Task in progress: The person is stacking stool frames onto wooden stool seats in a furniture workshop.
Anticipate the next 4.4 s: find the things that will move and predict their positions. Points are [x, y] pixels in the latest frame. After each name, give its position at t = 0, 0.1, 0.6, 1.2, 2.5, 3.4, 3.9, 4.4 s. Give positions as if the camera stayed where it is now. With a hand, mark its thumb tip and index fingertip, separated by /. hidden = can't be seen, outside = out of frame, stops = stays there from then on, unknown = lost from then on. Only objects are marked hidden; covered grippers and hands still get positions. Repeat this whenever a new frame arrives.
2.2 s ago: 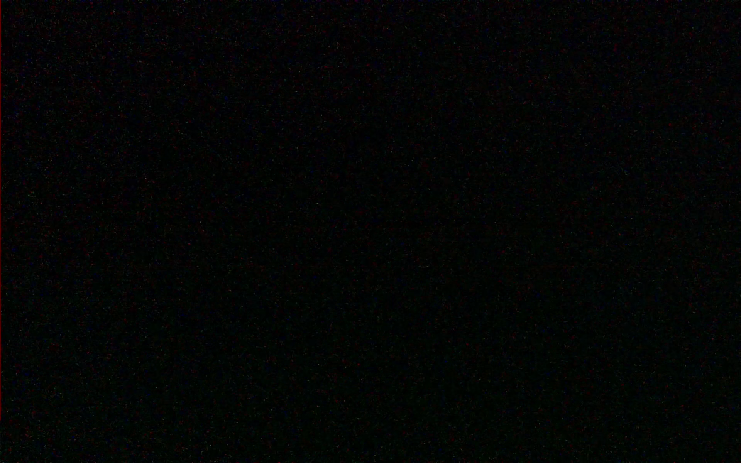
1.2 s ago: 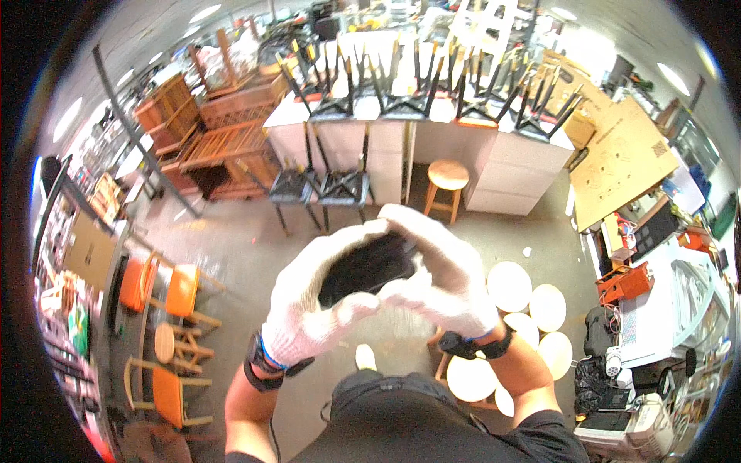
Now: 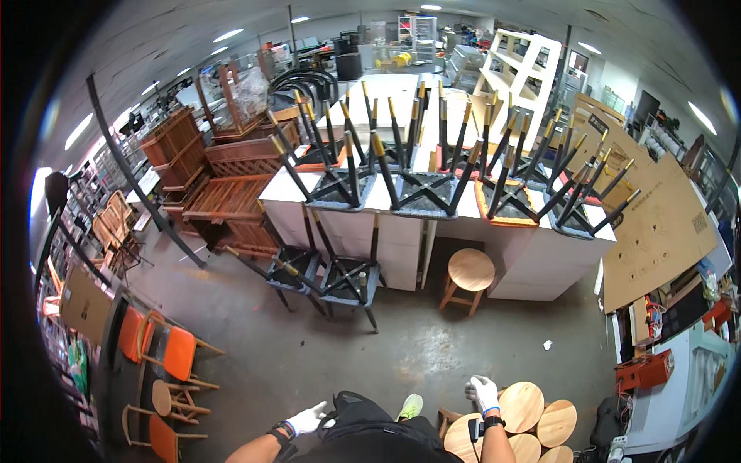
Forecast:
left hand: [333, 425]/[320, 403] [325, 419]/[321, 401] [329, 366]/[327, 353] [344, 360]/[346, 357] [343, 351]/[347, 351] [359, 353]/[361, 354] [382, 352]/[385, 354] [408, 326]/[409, 335]
right hand: [471, 383]/[470, 381] [473, 382]/[472, 381] [461, 422]/[461, 425] [454, 392]/[454, 395] [448, 405]/[451, 412] [427, 445]/[422, 450] [461, 448]/[455, 452] [455, 450]/[451, 454]

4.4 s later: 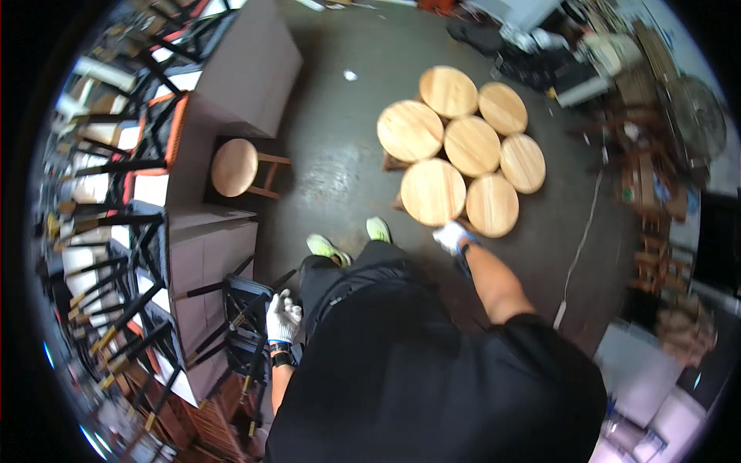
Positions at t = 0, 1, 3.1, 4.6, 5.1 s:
left hand: [271, 312]/[280, 310] [244, 275]/[244, 274] [253, 272]/[254, 273] [239, 257]/[241, 257] [228, 235]/[227, 234]
right hand: [420, 232]/[424, 235] [409, 274]/[410, 281] [423, 189]/[426, 188] [401, 181]/[402, 188] [401, 213]/[400, 218]

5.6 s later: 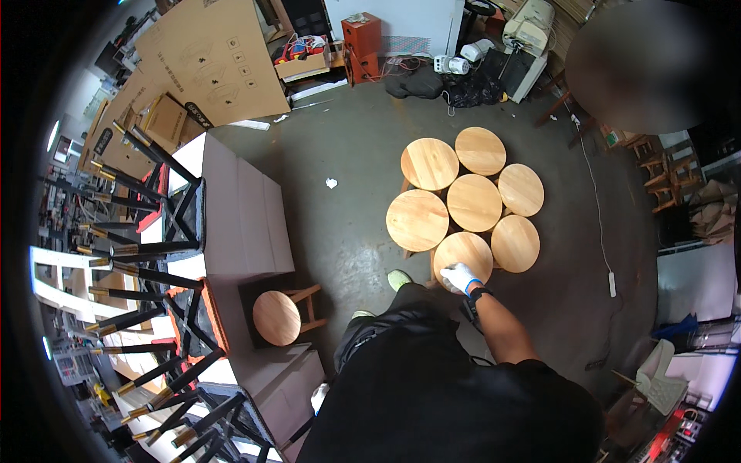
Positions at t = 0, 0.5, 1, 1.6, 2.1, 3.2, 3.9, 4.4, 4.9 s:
blue padded stool with black legs: [185, 215] [185, 215] [185, 215] [185, 215] [185, 215] [185, 215] [177, 219] [194, 199] [240, 143]
left hand: [332, 388]/[327, 385] [333, 391]/[333, 390] [351, 401]/[354, 400] [359, 387]/[362, 386] [326, 378]/[327, 378] [150, 238]/[139, 261] [134, 228]/[141, 237] [129, 202]/[137, 216] [156, 98]/[162, 117]
right hand: [441, 271]/[442, 275] [441, 281]/[446, 282] [404, 266]/[407, 265] [390, 275]/[395, 275] [436, 280]/[439, 281] [429, 232]/[431, 235] [381, 209]/[384, 213] [379, 221]/[385, 228] [329, 124]/[333, 125]

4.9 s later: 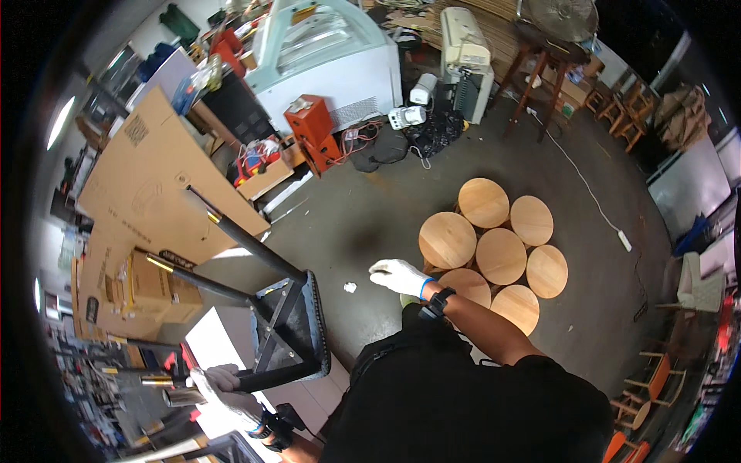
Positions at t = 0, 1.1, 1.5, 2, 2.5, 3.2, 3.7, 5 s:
blue padded stool with black legs: [286, 330] [368, 140] [416, 144] [466, 171] [476, 168] [494, 200] [490, 201] [489, 197]
left hand: [193, 373]/[219, 388] [370, 85]/[360, 85] [434, 104]/[423, 101] [500, 137]/[491, 132] [497, 123]/[488, 120] [477, 150]/[477, 149] [464, 150]/[466, 149] [456, 152]/[459, 151]
right hand: [375, 278]/[374, 271] [468, 162]/[440, 154] [487, 216]/[462, 198] [491, 269]/[465, 241] [486, 219]/[475, 209] [497, 230]/[493, 227] [489, 230]/[489, 232] [468, 241]/[461, 248]

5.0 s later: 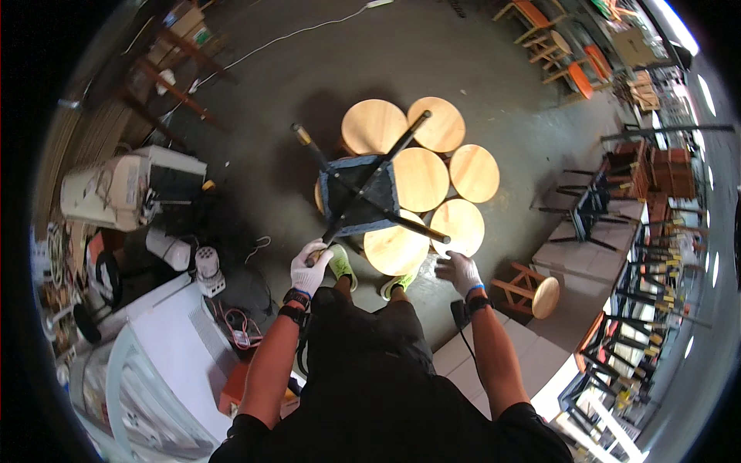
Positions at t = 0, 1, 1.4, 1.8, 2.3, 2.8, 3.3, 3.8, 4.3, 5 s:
orange padded stool with black legs: hidden [590, 346] [590, 346] [590, 346] [590, 346] [595, 344] [591, 349] [555, 307] [540, 253] [511, 196]
left hand: [329, 254]/[325, 249] [299, 299]/[298, 298] [315, 289]/[312, 288] [377, 278]/[376, 274] [336, 328]/[330, 324] [396, 335]/[394, 332] [472, 320]/[468, 312] [557, 288]/[559, 254] [503, 216]/[495, 190] [484, 201]/[482, 189]
right hand: [451, 251]/[445, 252] [456, 362]/[452, 360] [445, 400]/[441, 397] [419, 410]/[414, 407] [586, 379]/[589, 384] [630, 369]/[624, 369] [640, 379]/[630, 383] [643, 312]/[634, 320] [608, 230]/[607, 242] [557, 179]/[555, 186]

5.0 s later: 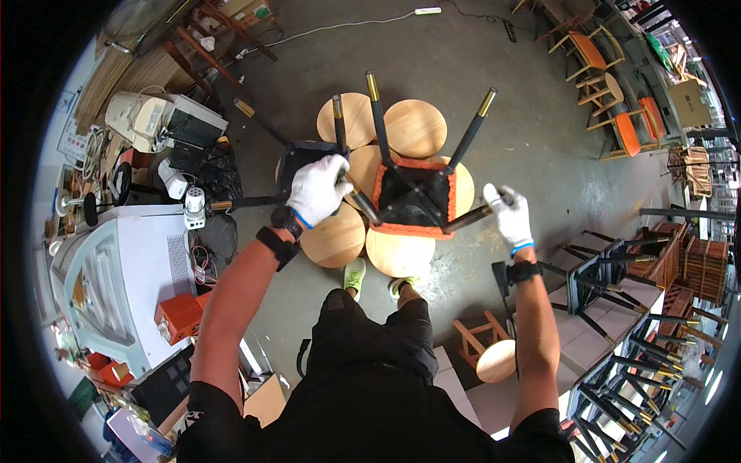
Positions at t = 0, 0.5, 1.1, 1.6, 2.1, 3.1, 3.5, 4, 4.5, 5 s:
orange padded stool with black legs: [413, 198] [396, 184] [392, 188] [383, 192] [368, 198] [402, 190] [407, 185] [387, 187] [384, 187] [393, 187]
left hand: [351, 186]/[346, 171] [336, 229]/[336, 219] [334, 232]/[334, 221] [331, 225]/[334, 216] [324, 226]/[309, 207] [341, 223]/[340, 214] [355, 231]/[355, 211] [328, 211]/[319, 203] [307, 205]/[318, 214] [323, 198]/[321, 204]
right hand: [488, 191]/[488, 202] [454, 235]/[453, 235] [455, 231]/[454, 232] [453, 231]/[454, 228] [461, 257]/[465, 249] [463, 230]/[460, 233] [480, 233]/[472, 235] [397, 213]/[404, 197] [323, 228]/[321, 208] [439, 259]/[451, 246]

